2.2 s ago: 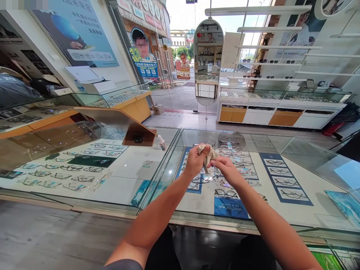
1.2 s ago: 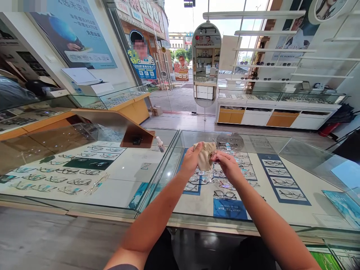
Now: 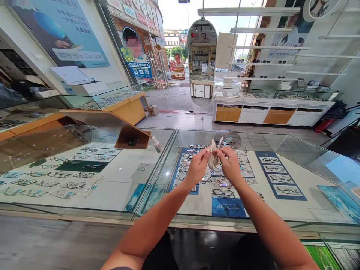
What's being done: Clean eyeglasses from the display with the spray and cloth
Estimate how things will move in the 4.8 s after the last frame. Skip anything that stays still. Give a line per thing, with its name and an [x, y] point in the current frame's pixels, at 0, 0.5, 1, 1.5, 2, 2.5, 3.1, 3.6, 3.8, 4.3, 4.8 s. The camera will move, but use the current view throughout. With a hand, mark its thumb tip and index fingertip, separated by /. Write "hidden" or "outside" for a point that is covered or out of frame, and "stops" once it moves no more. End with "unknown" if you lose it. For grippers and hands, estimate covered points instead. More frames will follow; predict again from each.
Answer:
beige cleaning cloth: [212, 154] [217, 161] [216, 162] [212, 160] [213, 159] [211, 160] [213, 161] [210, 158] [209, 158] [174, 140] [167, 161]
left hand: [213, 152]/[216, 148] [216, 154]/[219, 153] [218, 159]/[220, 156] [216, 159]/[217, 155] [217, 162]/[218, 152] [217, 157]/[216, 152] [214, 155]/[217, 153] [217, 157]/[216, 152] [211, 150]/[212, 153] [176, 142]/[176, 142] [203, 149]/[199, 134]
right hand: [218, 151]/[213, 155] [221, 148]/[215, 147] [219, 149]/[212, 149] [217, 150]/[211, 151] [217, 150]/[212, 151] [215, 151]/[209, 152] [216, 152]/[212, 151] [217, 150]/[212, 150] [218, 149]/[214, 149] [227, 145]/[224, 146] [222, 152]/[220, 158]

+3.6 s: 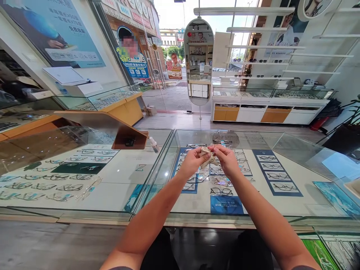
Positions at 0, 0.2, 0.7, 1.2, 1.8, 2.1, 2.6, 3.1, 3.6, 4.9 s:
beige cleaning cloth: [206, 157] [206, 156] [171, 140] [163, 160] stops
thin round metal eyeglasses: [211, 153] [211, 152] [220, 147] [211, 152] [208, 150] [208, 143] stops
left hand: [213, 155]/[213, 151] [208, 149]/[209, 151] [173, 141]/[173, 141] [200, 148]/[196, 134] [210, 156]/[205, 143] [201, 147]/[192, 138] [200, 145]/[189, 138] [201, 147]/[190, 138] stops
right hand: [213, 149]/[209, 149] [215, 148]/[210, 148] [224, 143]/[220, 145] [219, 151]/[216, 156] [220, 148]/[215, 154] [228, 146]/[225, 141] [223, 149]/[227, 141] [222, 149]/[226, 142] [224, 149]/[229, 143] [218, 151]/[225, 143]

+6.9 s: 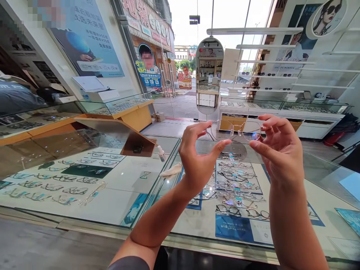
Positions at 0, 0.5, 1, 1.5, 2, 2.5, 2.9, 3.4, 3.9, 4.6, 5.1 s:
thin round metal eyeglasses: [233, 133] [237, 131] [238, 129] [232, 126] [234, 127] [228, 129] [227, 122] [227, 123] [227, 126] [225, 120] [225, 124]
left hand: [229, 141]/[213, 124] [230, 142]/[216, 126] [226, 140]/[211, 120] [221, 138]/[203, 114] [222, 138]/[204, 116] [223, 140]/[203, 120] [212, 129]/[201, 113] [219, 133]/[204, 115] [222, 135]/[208, 117] [215, 129]/[203, 109] [217, 131]/[203, 116]
right hand: [249, 143]/[260, 127] [249, 143]/[260, 125] [258, 147]/[268, 122] [269, 144]/[275, 127] [254, 142]/[264, 123] [257, 132]/[257, 125] [257, 132]/[254, 128] [255, 130]/[252, 127] [254, 129]/[248, 126] [253, 129]/[249, 122] [250, 127]/[247, 121]

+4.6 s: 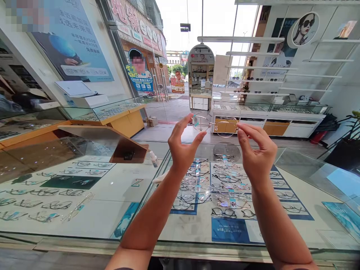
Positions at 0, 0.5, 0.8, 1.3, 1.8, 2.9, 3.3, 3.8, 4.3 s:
thin round metal eyeglasses: [214, 124] [214, 128] [215, 129] [212, 128] [213, 128] [214, 128] [215, 128] [215, 130] [217, 131]
left hand: [205, 133]/[193, 115] [208, 135]/[192, 121] [211, 137]/[195, 124] [207, 134]/[190, 121] [209, 136]/[191, 123] [210, 134]/[194, 117] [211, 134]/[195, 117] [211, 135]/[197, 118] [212, 137]/[199, 120]

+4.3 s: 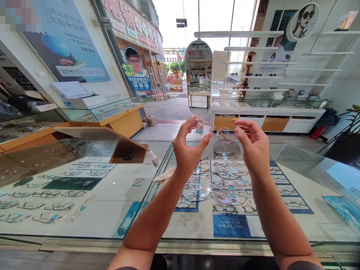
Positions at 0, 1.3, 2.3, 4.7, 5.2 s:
thin round metal eyeglasses: [215, 129] [212, 131] [200, 150] [200, 161] [200, 161]
left hand: [211, 135]/[197, 117] [220, 138]/[217, 140] [201, 150]/[200, 151] outside outside
right hand: [235, 130]/[233, 125] [219, 139]/[215, 138] [242, 130]/[242, 134] unknown

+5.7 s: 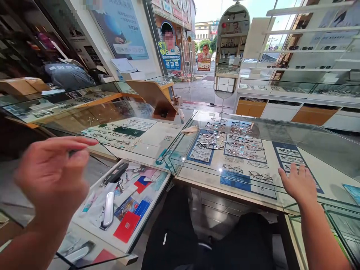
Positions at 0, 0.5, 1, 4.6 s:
thin round metal eyeglasses: [216, 124] [242, 122] [243, 124] [221, 120]

